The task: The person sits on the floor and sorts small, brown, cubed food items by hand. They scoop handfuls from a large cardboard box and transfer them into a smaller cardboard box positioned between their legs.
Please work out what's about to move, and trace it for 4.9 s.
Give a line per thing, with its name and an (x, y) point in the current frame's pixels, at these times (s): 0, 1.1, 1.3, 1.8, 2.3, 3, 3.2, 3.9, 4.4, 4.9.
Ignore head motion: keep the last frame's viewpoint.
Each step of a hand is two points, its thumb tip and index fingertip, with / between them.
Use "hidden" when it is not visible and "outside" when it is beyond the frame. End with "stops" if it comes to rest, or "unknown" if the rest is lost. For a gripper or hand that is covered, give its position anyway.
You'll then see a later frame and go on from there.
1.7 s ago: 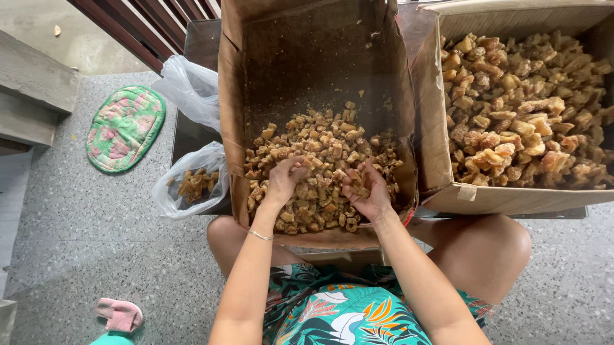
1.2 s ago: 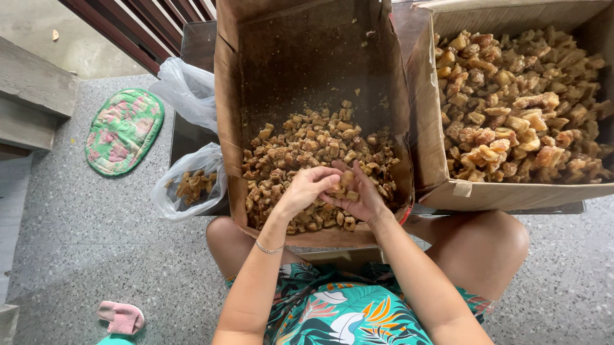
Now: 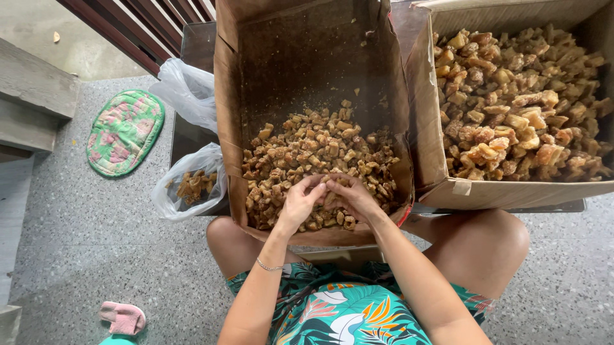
handful of brown food cubes: (336, 190) (363, 173) (362, 173) (359, 178) (399, 150) hidden hidden hidden hidden hidden
handful of brown food cubes: hidden hidden hidden hidden hidden hidden hidden (361, 170) (374, 171) (357, 176)
left hand: (323, 184)/(323, 176) (321, 194)/(316, 172) (307, 188)/(307, 175) (353, 183)/(352, 166) (303, 180)/(302, 165) (312, 188)/(307, 175) (308, 192)/(313, 175) (310, 165)/(314, 152) (323, 177)/(326, 169) (310, 183)/(307, 169)
right hand: (330, 181)/(322, 180) (378, 156)/(361, 155) (379, 157)/(359, 151) (372, 159)/(351, 156) (422, 131)/(406, 135) (400, 131)/(399, 127) (365, 155)/(361, 153) (377, 154)/(359, 152) (388, 156)/(375, 158) (371, 156)/(354, 159)

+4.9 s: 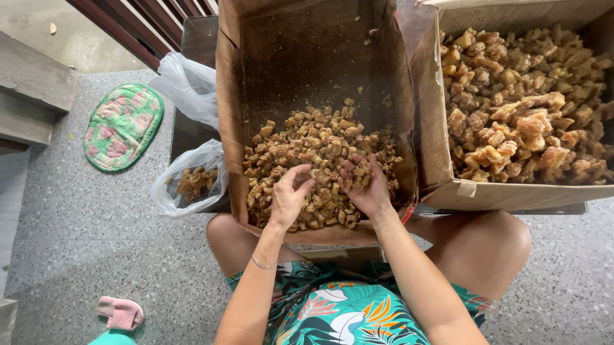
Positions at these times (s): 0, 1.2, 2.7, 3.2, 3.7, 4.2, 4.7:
handful of brown food cubes: (360, 174) (360, 176) (349, 182) (348, 185) (343, 187) (359, 178) (370, 171)
left hand: (313, 181)/(310, 166) (296, 215)/(281, 180) (340, 174)/(343, 152) (323, 169)/(320, 171) (326, 171)/(330, 170) (339, 174)/(342, 162) (317, 188)/(316, 180)
right hand: (374, 155)/(357, 157) (372, 159)/(357, 160) (368, 158)/(339, 158) (358, 158)/(337, 164) (341, 171)/(337, 171) (381, 155)/(356, 156) (391, 154)/(376, 151)

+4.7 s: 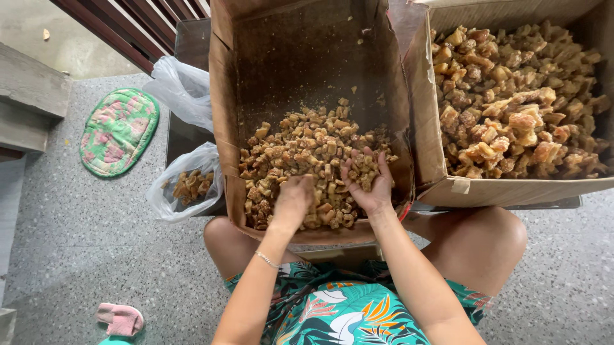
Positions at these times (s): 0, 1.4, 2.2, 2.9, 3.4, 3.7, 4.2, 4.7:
handful of brown food cubes: (364, 171) (354, 174) (343, 179) (343, 181) (347, 180) (424, 124) hidden hidden
left hand: (312, 189)/(310, 181) (300, 201)/(302, 186) (336, 160)/(343, 151) (311, 170)/(315, 162) (297, 166)/(303, 160) (295, 180)/(294, 178) (298, 182)/(295, 177) (316, 153)/(311, 140)
right hand: (384, 153)/(369, 150) (366, 154)/(351, 152) (357, 159)/(331, 161) (360, 159)/(337, 156) (362, 157)/(340, 155) (461, 106)/(431, 100) outside (350, 155)/(344, 161)

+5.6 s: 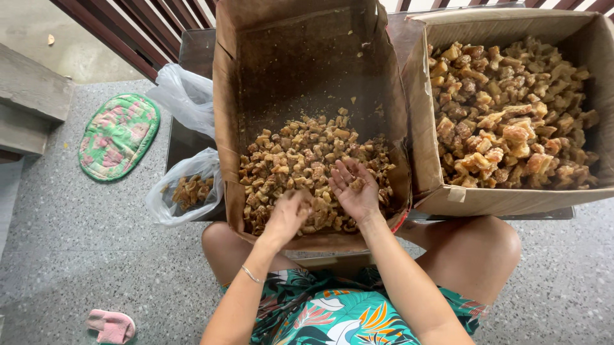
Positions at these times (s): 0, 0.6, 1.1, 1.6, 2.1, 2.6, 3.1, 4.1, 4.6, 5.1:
handful of brown food cubes: (355, 182) (345, 191) (342, 190) (328, 194) (339, 189) (344, 185) stops
left hand: (309, 208)/(306, 192) (316, 167)/(324, 151) (325, 189)/(321, 174) (308, 178)/(314, 177) (318, 181)/(320, 166) (324, 189)/(328, 182) (311, 165)/(315, 154) (307, 192)/(311, 176) (324, 188)/(347, 168) (313, 176)/(324, 152)
right hand: (361, 164)/(351, 161) (358, 159)/(329, 161) (358, 158)/(323, 162) (325, 180)/(316, 181) (352, 165)/(328, 165) (362, 163)/(337, 158) (363, 162)/(336, 159) (362, 163)/(344, 156) (357, 164)/(334, 160) (361, 166)/(339, 159)

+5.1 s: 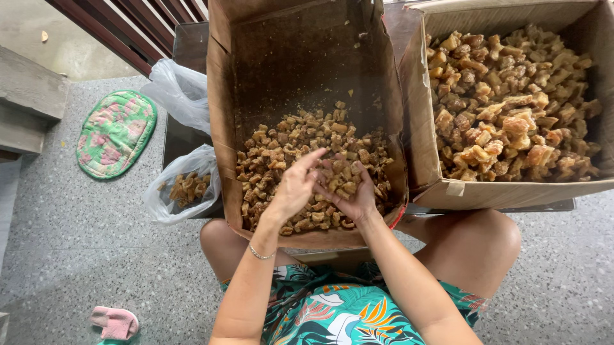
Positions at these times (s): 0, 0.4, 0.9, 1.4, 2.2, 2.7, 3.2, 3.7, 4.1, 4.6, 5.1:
handful of brown food cubes: (343, 178) (356, 174) (351, 178) (344, 182) (408, 133) hidden hidden hidden hidden hidden hidden
left hand: (312, 173)/(323, 148) (322, 177)/(319, 163) (292, 187)/(299, 175) (332, 170)/(333, 158) (300, 184)/(300, 179) (300, 182)/(300, 178) (281, 144)/(263, 129) (320, 191)/(306, 171) (320, 205)/(314, 184) (310, 159)/(315, 156) (325, 188)/(321, 180)
right hand: (360, 162)/(339, 155) (373, 162)/(358, 150) (365, 161)/(349, 153) (358, 164)/(337, 158) (436, 112)/(413, 108) outside (363, 141)/(361, 146) (353, 160)/(348, 157) (348, 159)/(343, 158) (357, 157)/(325, 158) (351, 159)/(328, 153)

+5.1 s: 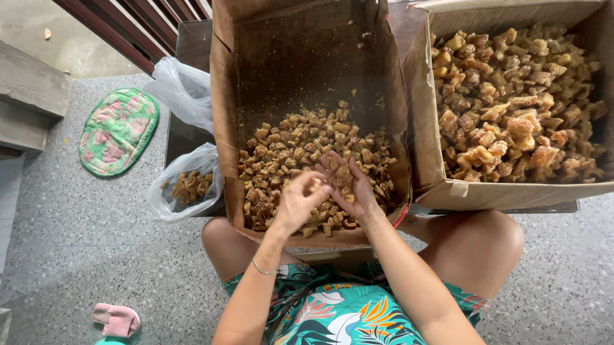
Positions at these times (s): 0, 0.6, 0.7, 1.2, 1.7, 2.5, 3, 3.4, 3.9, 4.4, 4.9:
left hand: (327, 187)/(323, 179) (328, 193)/(325, 181) (333, 193)/(328, 179) (315, 177)/(312, 172) (328, 178)/(321, 167) (325, 172)/(323, 170) (327, 182)/(326, 178) (321, 179)/(322, 174) (307, 168)/(321, 171) (327, 173)/(336, 167) (328, 169)/(338, 168)
right hand: (354, 158)/(330, 152) (364, 155)/(340, 158) (364, 156)/(339, 158) (352, 165)/(335, 152) (355, 160)/(328, 159) (338, 168)/(327, 172) (336, 171)/(329, 175) (353, 162)/(337, 164) (360, 159)/(343, 162) (363, 156)/(334, 160) (352, 159)/(329, 167)

